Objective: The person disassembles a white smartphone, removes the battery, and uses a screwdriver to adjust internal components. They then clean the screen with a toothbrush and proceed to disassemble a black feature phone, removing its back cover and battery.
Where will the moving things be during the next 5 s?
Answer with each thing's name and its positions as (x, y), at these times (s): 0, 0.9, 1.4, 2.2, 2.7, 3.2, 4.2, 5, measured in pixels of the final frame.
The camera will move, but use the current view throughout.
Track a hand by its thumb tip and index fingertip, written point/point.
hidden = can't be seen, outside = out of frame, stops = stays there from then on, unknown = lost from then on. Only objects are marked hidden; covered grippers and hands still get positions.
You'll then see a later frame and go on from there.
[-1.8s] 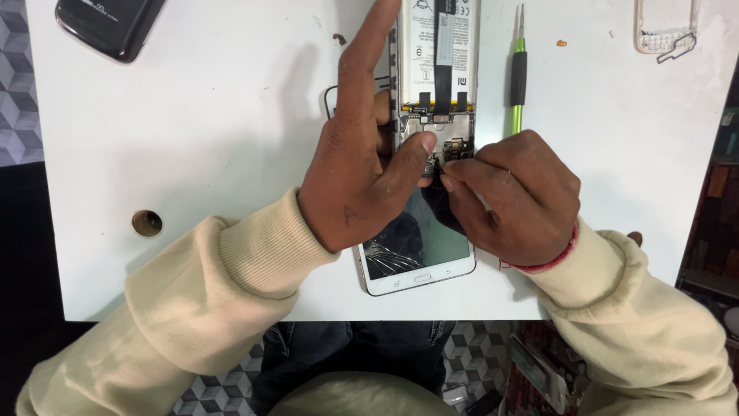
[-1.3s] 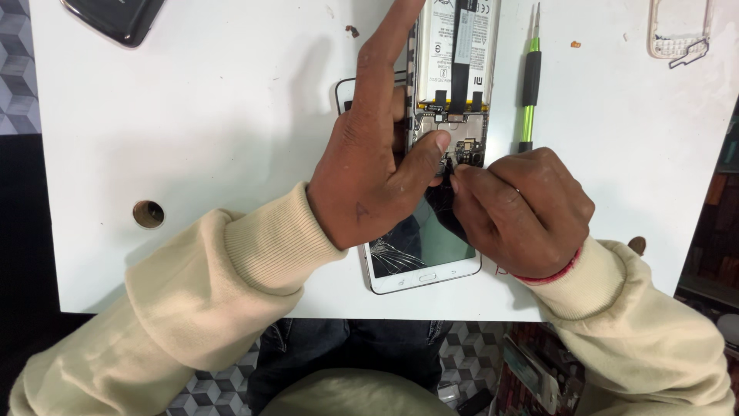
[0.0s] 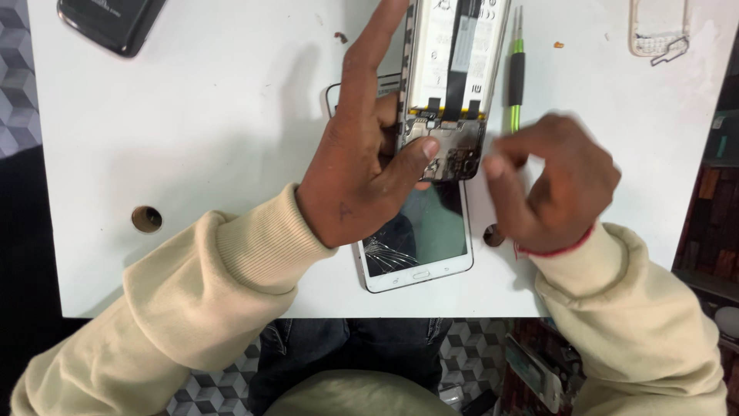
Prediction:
opened smartphone with exposed battery: (453, 75) (430, 82) (461, 95) (463, 77) (463, 77) (470, 78) (473, 132) (491, 152)
left hand: (430, 141)/(385, 18) (377, 66)/outside (438, 138)/outside (432, 126)/outside (435, 124)/outside (438, 127)/outside (451, 151)/(441, 36) (459, 192)/(482, 76)
right hand: (487, 146)/(503, 143) (476, 164)/(473, 82) (460, 172)/(478, 86) (465, 178)/(491, 62) (483, 175)/(490, 68) (478, 169)/(488, 71) (530, 131)/(498, 93) (554, 127)/(509, 110)

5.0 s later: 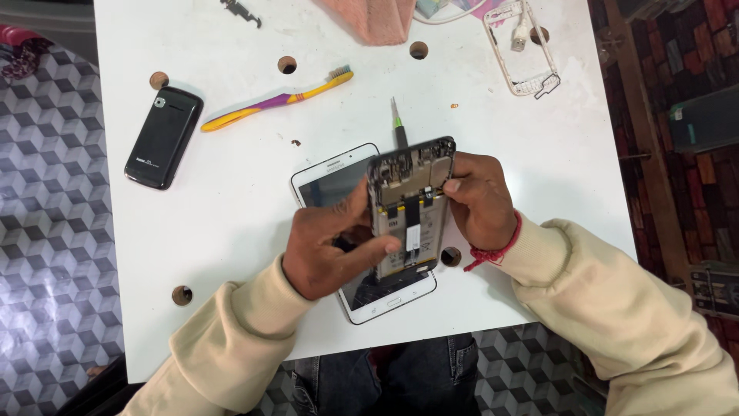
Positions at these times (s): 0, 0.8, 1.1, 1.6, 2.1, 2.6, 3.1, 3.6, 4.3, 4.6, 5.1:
opened smartphone with exposed battery: (410, 214) (419, 208) (420, 210) (414, 211) (410, 224) (406, 236) (369, 237) (371, 238) stops
left hand: (392, 249)/(378, 170) (401, 245)/(388, 171) (401, 253)/(394, 180) (392, 245)/(380, 172) (382, 242)/(375, 179) (375, 242)/(369, 184) (337, 215)/(342, 172) stops
right hand: (454, 184)/(421, 180) (440, 193)/(423, 189) (441, 200)/(433, 202) (446, 199)/(421, 192) (439, 202)/(429, 176) (420, 209)/(419, 164) (401, 209)/(394, 153) (398, 214)/(394, 163) (397, 219)/(392, 171) stops

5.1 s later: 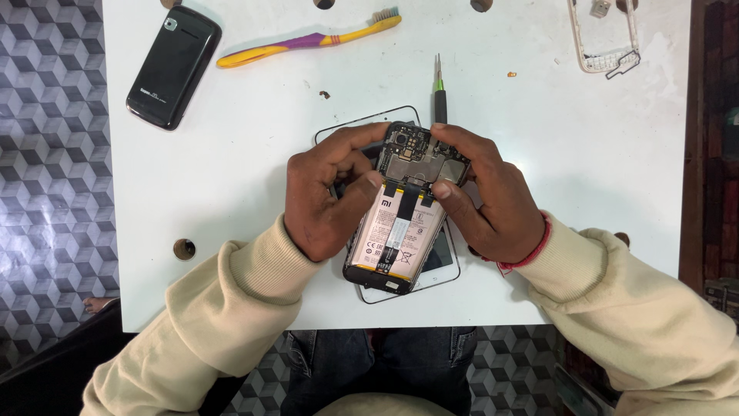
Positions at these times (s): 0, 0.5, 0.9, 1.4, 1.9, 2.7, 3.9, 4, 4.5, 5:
opened smartphone with exposed battery: (404, 208) (404, 207) (408, 203) (407, 206) (407, 204) (376, 189) (374, 196) (376, 194) (373, 204) (369, 189)
left hand: (370, 179)/(383, 129) (364, 187)/(385, 127) (362, 184)/(374, 103) (371, 187)/(377, 106) (366, 192)/(381, 112) (343, 158)/(354, 104) (341, 158)/(352, 106) (338, 158)/(350, 111) (335, 144)/(341, 126) (324, 125)/(327, 114)
right hand: (439, 187)/(441, 131) (437, 187)/(441, 130) (444, 183)/(449, 128) (441, 189)/(449, 137) (440, 189)/(448, 137) (480, 140)/(477, 107) (394, 290)/(386, 256) (396, 288)/(390, 254) (405, 285)/(402, 249) (409, 266)/(407, 239)

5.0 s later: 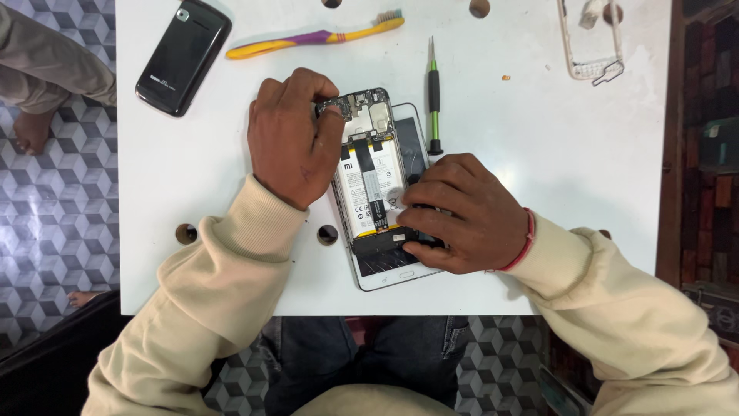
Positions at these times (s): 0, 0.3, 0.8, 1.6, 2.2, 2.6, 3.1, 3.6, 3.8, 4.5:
opened smartphone with exposed battery: (369, 172) (368, 174) (364, 162) (384, 118) (384, 96) (366, 79) (357, 91) stops
left hand: (329, 111)/(332, 101) (327, 112)/(330, 91) (315, 122)/(328, 79) (331, 125)/(366, 113) (329, 110)/(368, 122) (311, 97)/(356, 110) (300, 78)/(344, 90) (309, 82)/(352, 92) (315, 82)/(356, 97) (305, 91)/(345, 103)
right hand: (405, 246)/(404, 219) (404, 247)/(400, 216) (401, 237)/(398, 208) (415, 192)/(435, 106) (413, 167)/(433, 89) (415, 142)/(414, 63) (411, 137)/(396, 72) (418, 139)/(403, 76) (424, 144)/(410, 80) (428, 164)/(415, 77)

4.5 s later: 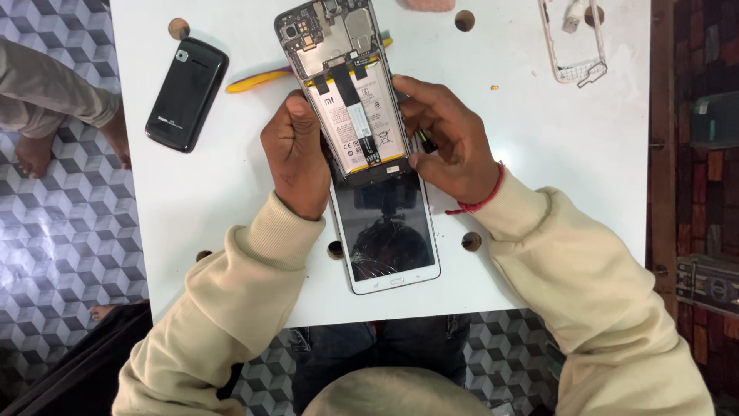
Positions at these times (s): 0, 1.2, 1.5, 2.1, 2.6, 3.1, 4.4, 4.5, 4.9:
opened smartphone with exposed battery: (350, 95) (360, 102) (360, 106) (341, 106) (350, 116) (365, 117) (483, 75) (468, 93) (468, 93)
left hand: (298, 102)/(337, 109) (313, 108)/(348, 116) (319, 116)/(351, 112) (328, 107)/(345, 97) (342, 121)/(352, 107) (364, 142)/(363, 105) (394, 155)/(364, 111) (398, 155)/(363, 108) (378, 144)/(363, 104)
right hand: (418, 162)/(400, 81) (400, 152)/(413, 100) (402, 150)/(414, 95) (378, 177)/(406, 75) (379, 159)/(384, 88) (389, 158)/(402, 84) (498, 88)/(498, 51) (483, 95)/(483, 67) (422, 158)/(408, 139)

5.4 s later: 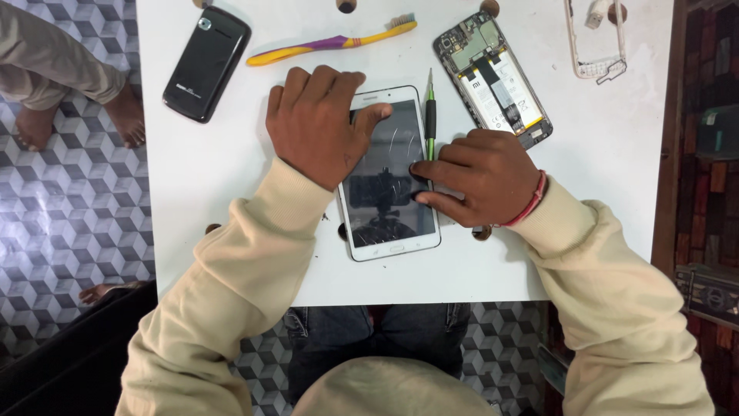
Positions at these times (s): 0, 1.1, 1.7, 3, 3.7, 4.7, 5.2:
white tablet with cracked screen: (387, 173) (376, 166) (376, 166) (383, 104) stops
green and black screwdriver: (431, 121) (421, 101) (415, 163) (395, 182) (400, 226) (441, 231) (453, 184)
yellow and purple toothbrush: (331, 43) (292, 50) (300, 64) (320, 101) stops
black feature phone: (207, 65) (207, 65) (238, 45) (289, 109) (294, 109) (263, 71) (263, 71)
left hand: (386, 111)/(359, 82) (304, 92)/(310, 62) (249, 65)/(227, 19) (283, 81)/(277, 51) (313, 65)/(285, 39) (375, 135)/(353, 68) (374, 140)/(348, 66)
right hand: (420, 196)/(419, 171) (438, 139)/(436, 139) (408, 207)/(424, 189) (396, 203)/(389, 193) (396, 248)/(383, 244) (436, 242)/(436, 219) (457, 189)/(449, 174)

